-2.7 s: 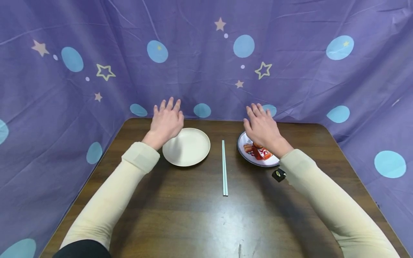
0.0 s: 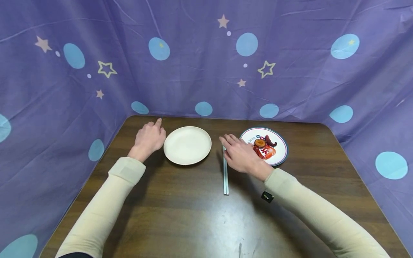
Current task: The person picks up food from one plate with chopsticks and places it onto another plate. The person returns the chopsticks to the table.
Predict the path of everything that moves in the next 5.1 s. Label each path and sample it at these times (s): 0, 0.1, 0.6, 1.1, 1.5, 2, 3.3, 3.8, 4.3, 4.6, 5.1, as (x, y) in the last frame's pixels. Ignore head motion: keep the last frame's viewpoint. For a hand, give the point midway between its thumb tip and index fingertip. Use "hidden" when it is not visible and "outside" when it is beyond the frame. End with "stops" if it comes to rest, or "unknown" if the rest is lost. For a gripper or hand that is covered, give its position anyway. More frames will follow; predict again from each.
left hand: (156, 122) (156, 123) (156, 128) (160, 138) (160, 140) (161, 142) stops
right hand: (217, 145) (217, 146) (221, 158) (222, 169) (222, 174) (223, 177) (222, 178) (221, 181) (221, 180) (221, 181) (218, 183)

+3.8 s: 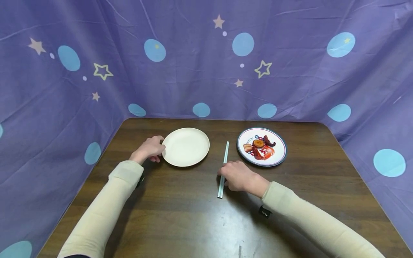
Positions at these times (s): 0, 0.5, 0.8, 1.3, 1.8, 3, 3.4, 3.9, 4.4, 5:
pair of pale green chopsticks: (224, 169) (224, 170) (224, 170) (222, 172) (220, 174) (218, 175) (218, 176) (219, 177) (220, 180) (223, 182)
right hand: (219, 182) (219, 181) (219, 182) (216, 184) (214, 185) (208, 182) (205, 182) (204, 184) (205, 188) (208, 191)

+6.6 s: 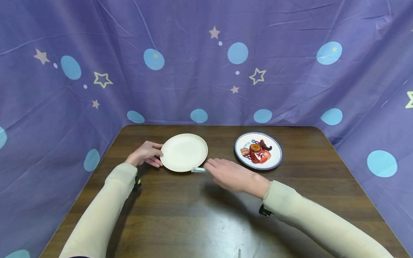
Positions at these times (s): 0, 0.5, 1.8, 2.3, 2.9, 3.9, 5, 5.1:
pair of pale green chopsticks: (218, 173) (219, 165) (231, 165) (232, 169) (234, 171) (238, 174) (237, 166) (239, 161)
right hand: (206, 174) (214, 165) (221, 160) (221, 169) (224, 168) (227, 170) (226, 163) (226, 159)

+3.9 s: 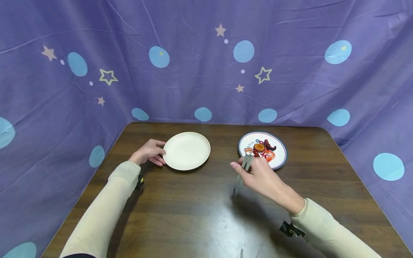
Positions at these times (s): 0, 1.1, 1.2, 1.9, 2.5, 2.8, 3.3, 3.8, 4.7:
pair of pale green chopsticks: (242, 174) (241, 166) (243, 161) (250, 150) (259, 141) (264, 137) (272, 134) (277, 133) (283, 132)
right hand: (231, 170) (230, 163) (231, 159) (239, 146) (250, 136) (256, 131) (264, 127) (269, 125) (278, 124)

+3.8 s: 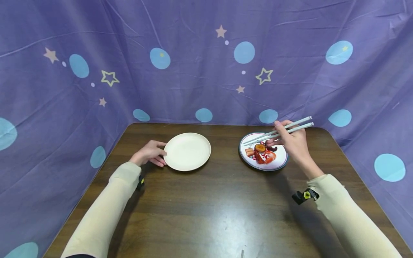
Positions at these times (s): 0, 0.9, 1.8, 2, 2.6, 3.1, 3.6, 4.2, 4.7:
pair of pale green chopsticks: (277, 133) (284, 133) (292, 136) (293, 137) (293, 140) (292, 142) (288, 143) stops
right hand: (270, 126) (279, 125) (287, 128) (288, 128) (288, 132) (286, 135) (281, 136) stops

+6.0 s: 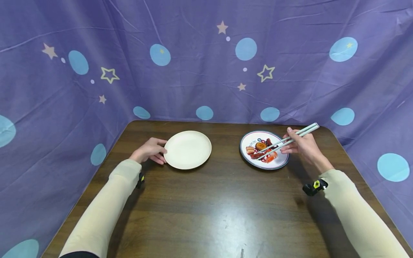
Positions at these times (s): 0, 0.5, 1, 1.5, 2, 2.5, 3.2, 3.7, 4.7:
pair of pale green chopsticks: (287, 141) (287, 140) (288, 140) (287, 140) (288, 140) (289, 135) (286, 131) (283, 130) (272, 126)
reddish-brown chicken wing piece: (256, 156) (256, 156) (255, 153) (255, 154) (257, 154) (258, 150) (257, 146) (254, 145) (244, 144)
right hand: (281, 134) (282, 133) (284, 131) (284, 131) (286, 130) (287, 126) (284, 121) (282, 120) (268, 118)

